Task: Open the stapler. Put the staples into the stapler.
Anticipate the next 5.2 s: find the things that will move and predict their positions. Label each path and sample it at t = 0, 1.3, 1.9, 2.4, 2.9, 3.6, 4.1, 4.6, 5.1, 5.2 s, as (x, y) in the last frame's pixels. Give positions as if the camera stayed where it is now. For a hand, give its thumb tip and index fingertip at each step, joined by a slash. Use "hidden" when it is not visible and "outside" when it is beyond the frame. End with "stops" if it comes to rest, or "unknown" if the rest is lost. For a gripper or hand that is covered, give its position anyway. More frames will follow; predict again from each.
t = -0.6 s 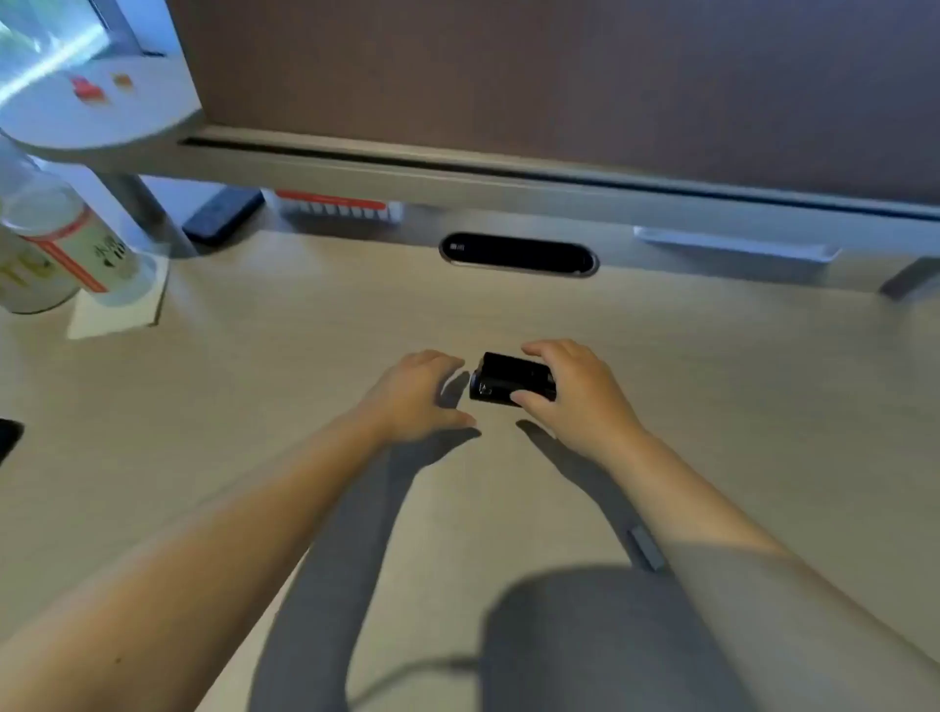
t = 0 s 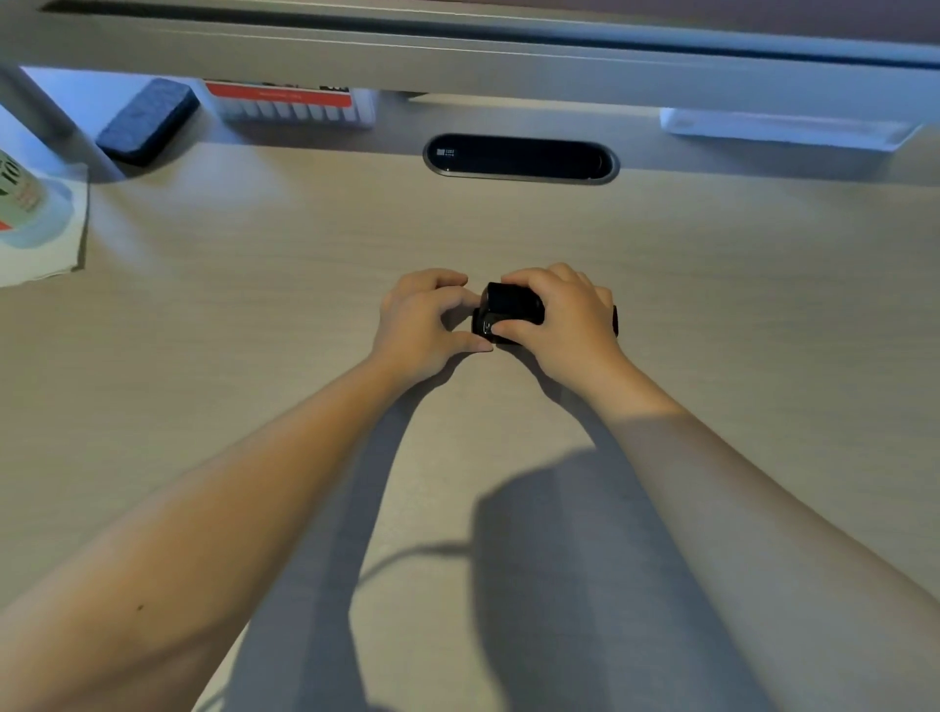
black stapler: (535, 313) (596, 324) (603, 334) (631, 382) (599, 441) (562, 489) (555, 483) stops
silver strip of staples: (684, 496) (684, 496) (684, 496) (684, 496) (623, 504) (513, 509) (513, 514) (497, 523) (465, 527) (465, 527)
left hand: (491, 339)/(479, 304) (487, 341)/(483, 301) (504, 353)/(496, 325) (534, 404)/(518, 367) (524, 459)/(510, 416) (494, 504)/(487, 454) (494, 502)/(487, 450) (493, 500)/(486, 451) (455, 490)/(451, 446) (448, 489)/(443, 447)
right hand: (492, 316)/(496, 276) (706, 331)/(710, 295) (672, 343)/(702, 286) (649, 497)/(680, 468) (625, 496)/(618, 473) (512, 491)/(504, 466) (513, 499)/(506, 458) (509, 511)/(491, 477) (598, 511)/(631, 469) (616, 509)/(655, 476)

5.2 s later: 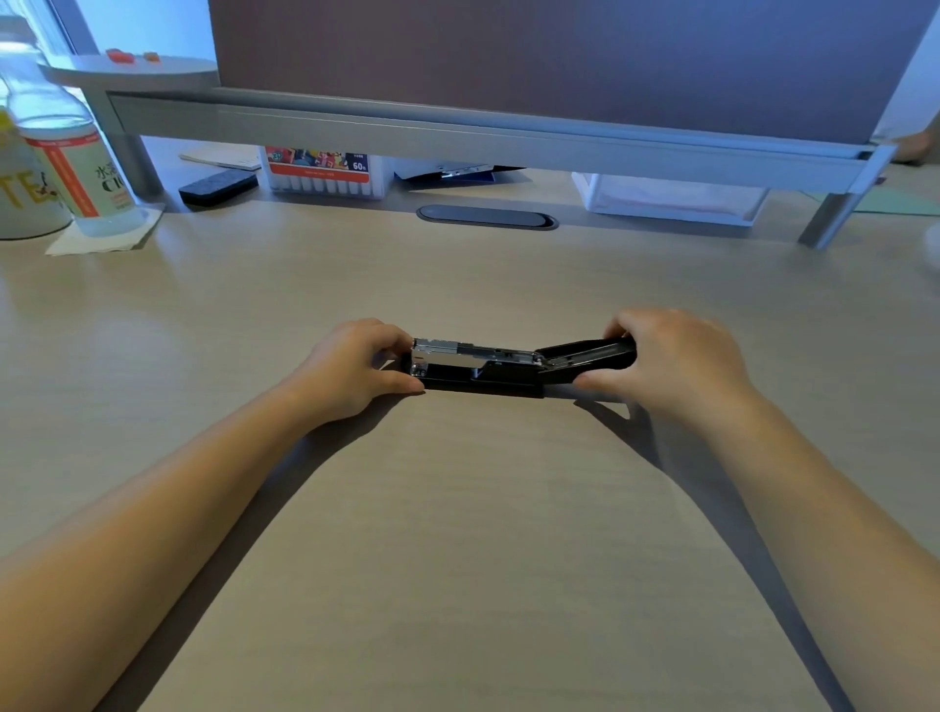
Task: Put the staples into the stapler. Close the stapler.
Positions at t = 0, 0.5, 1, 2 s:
black stapler: (519, 367) (514, 357) (461, 347) (464, 356)
left hand: (424, 377)/(421, 348) (416, 374)/(415, 348) (417, 374)/(417, 349) (421, 320)/(414, 343)
right hand: (572, 368)/(601, 344) (560, 315)/(603, 269) (446, 332)/(438, 286) (482, 380)/(488, 329)

